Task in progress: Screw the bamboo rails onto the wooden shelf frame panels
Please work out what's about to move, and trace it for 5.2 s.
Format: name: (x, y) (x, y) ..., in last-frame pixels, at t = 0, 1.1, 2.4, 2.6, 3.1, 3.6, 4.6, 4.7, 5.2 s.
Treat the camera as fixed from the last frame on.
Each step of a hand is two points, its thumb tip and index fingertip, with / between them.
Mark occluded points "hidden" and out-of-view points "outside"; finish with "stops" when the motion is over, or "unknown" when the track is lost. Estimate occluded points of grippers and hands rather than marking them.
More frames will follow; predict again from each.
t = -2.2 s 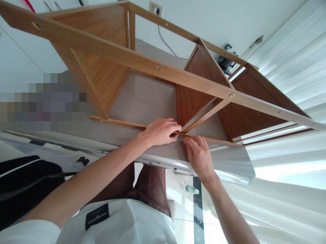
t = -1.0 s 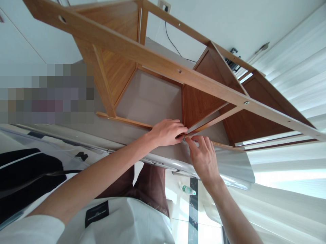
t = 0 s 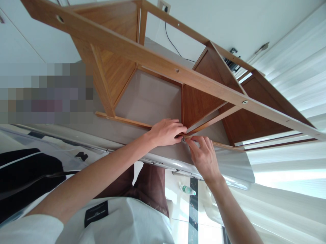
left hand: (181, 136)/(181, 136) (180, 136)/(180, 136) (185, 141)/(182, 135) stops
right hand: (194, 145)/(186, 140) (192, 144)/(185, 140) (190, 143)/(185, 140) (190, 143)/(184, 141) (190, 143)/(184, 143) (189, 142)/(184, 141) stops

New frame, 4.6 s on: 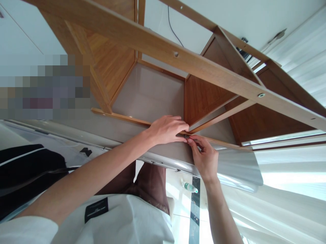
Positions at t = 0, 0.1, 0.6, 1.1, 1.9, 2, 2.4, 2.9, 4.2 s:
right hand: (191, 140)/(190, 138) (191, 140)/(190, 138) (191, 140)/(190, 138) (191, 140)/(190, 138) (191, 140)/(188, 137) (191, 139)/(188, 137) (194, 139)/(193, 136) (199, 138)/(195, 139) (197, 140)/(192, 140)

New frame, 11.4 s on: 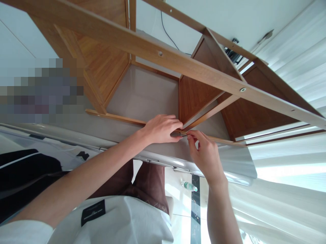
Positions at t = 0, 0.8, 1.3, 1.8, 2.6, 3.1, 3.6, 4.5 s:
right hand: (192, 137)/(187, 136) (205, 140)/(199, 139) (192, 139)/(185, 138) (190, 139)/(184, 137) unknown

